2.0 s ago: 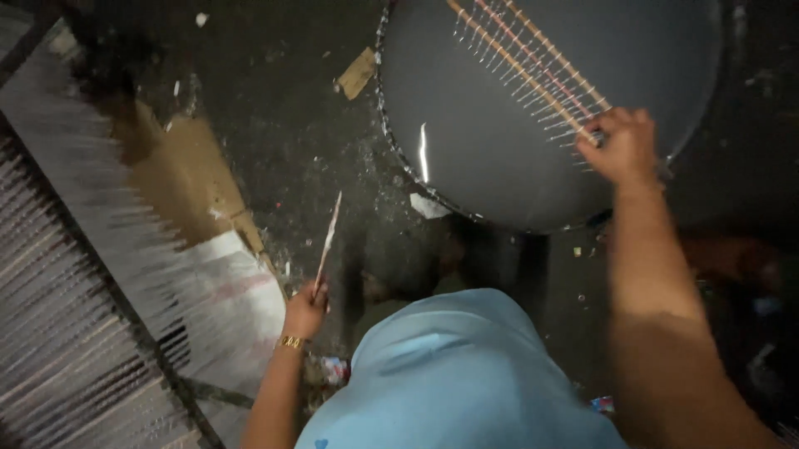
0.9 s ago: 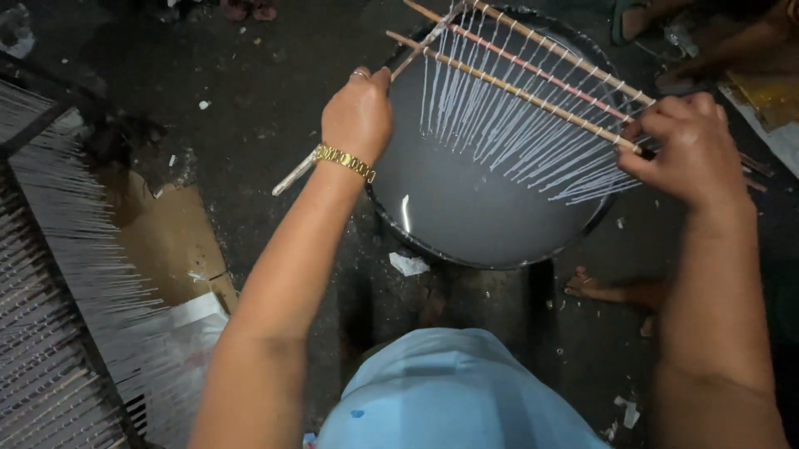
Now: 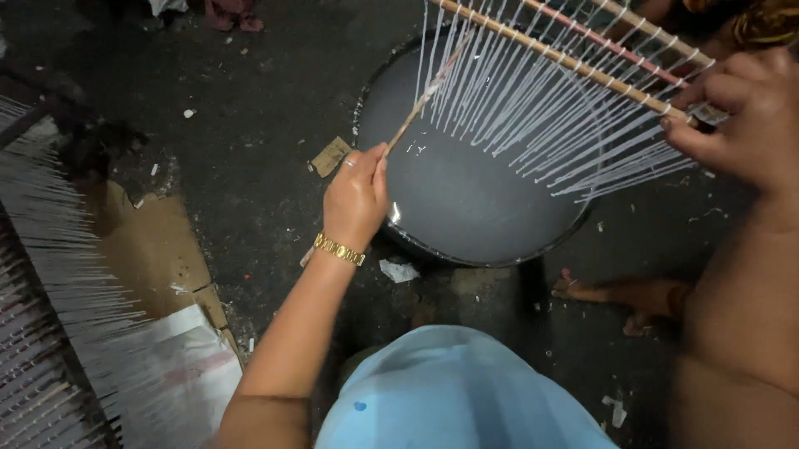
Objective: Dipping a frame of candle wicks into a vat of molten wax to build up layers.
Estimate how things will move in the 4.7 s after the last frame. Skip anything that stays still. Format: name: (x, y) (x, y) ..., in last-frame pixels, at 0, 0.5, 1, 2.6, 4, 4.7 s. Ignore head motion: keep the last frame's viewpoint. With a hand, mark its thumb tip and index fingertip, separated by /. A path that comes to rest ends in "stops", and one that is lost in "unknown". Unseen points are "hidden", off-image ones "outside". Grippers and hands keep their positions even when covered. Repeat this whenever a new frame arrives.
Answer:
wax-coated wooden stick: (403, 128) (401, 153) (368, 187) (411, 211) (376, 242) (418, 214)
bunch of wick rods, pink middle rod: (574, 69) (579, 75) (559, 75) (544, 114) (482, 143) (529, 91)
left hand: (382, 164)/(384, 149) (400, 156)/(403, 153) (364, 204)/(357, 202) (407, 219)/(408, 223) (341, 284)/(349, 271) (387, 250)/(394, 242)
right hand: (670, 124)/(684, 107) (683, 118)/(698, 101) (659, 129)/(669, 114) (629, 137)/(636, 120) (520, 192)/(526, 180) (578, 141)/(582, 125)

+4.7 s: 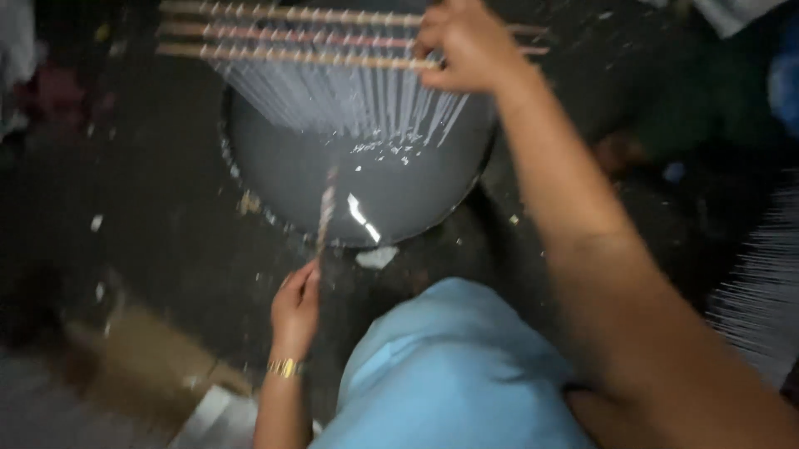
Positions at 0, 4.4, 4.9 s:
wax-coated wooden stick: (325, 224) hidden outside
left hand: (312, 275)/(318, 262) outside outside

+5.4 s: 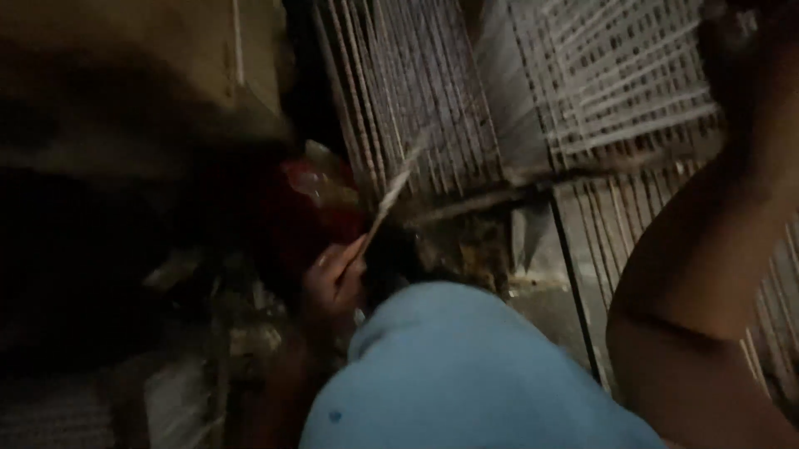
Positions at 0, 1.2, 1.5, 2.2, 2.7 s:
wax-coated wooden stick: (388, 202) (301, 193) (307, 197) (322, 196) (312, 191)
bunch of wick rods, pink middle rod: hidden (517, 38) (509, 53) (492, 101) hidden
left hand: (357, 263)/(364, 238) (282, 258)/(284, 238) (290, 260)/(292, 242) (308, 254)/(309, 241) (300, 254)/(301, 240)

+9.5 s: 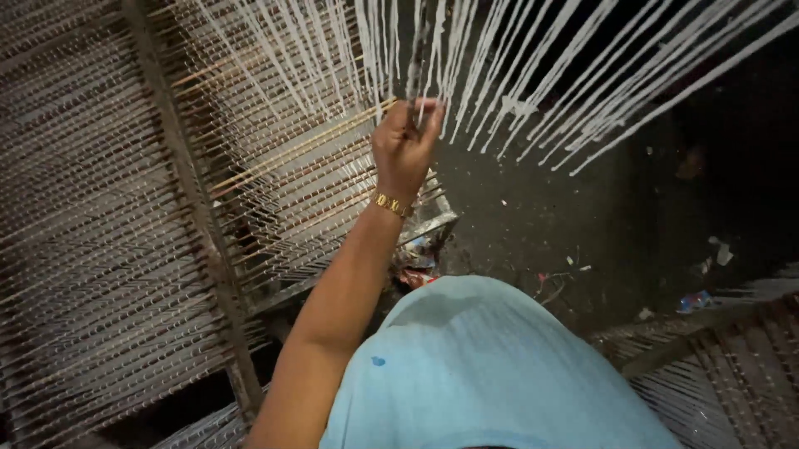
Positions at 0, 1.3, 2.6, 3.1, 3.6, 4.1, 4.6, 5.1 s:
wax-coated wooden stick: (418, 62) (485, 61) outside outside outside outside outside outside
left hand: (442, 111)/(439, 109) (479, 74)/(495, 54) (533, 1)/outside outside outside outside outside outside

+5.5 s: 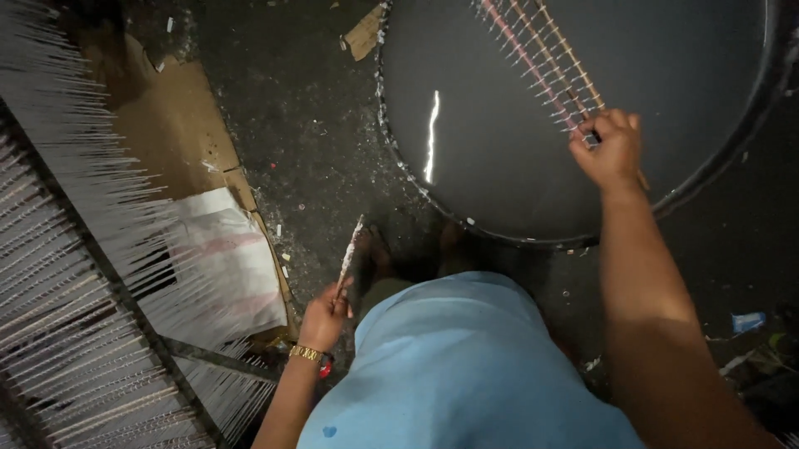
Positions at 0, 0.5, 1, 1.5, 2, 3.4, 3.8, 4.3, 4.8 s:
wax-coated wooden stick: (348, 258) (347, 194) (466, 125) (529, 119) (618, 82) (420, 188) (387, 199) (358, 196) (408, 162)
bunch of wick rods, pink outer rod: (546, 62) (579, 55) (676, 21) (748, 35) outside (551, 82) (538, 79) (601, 86) (666, 46)
left hand: (341, 294)/(352, 282) (347, 243)/(347, 225) (412, 173)/(426, 150) (463, 180)/(474, 153) (541, 149)/(557, 116) (381, 242)/(387, 220) (354, 259)/(359, 238) (322, 253)/(331, 234) (358, 232)/(371, 212)
right hand: (572, 135)/(584, 133) (625, 129)/(633, 117) (746, 111)/(761, 93) outside outside (580, 153)/(587, 146) (563, 150)/(573, 149) (649, 147)/(662, 135) (748, 135)/(778, 114)

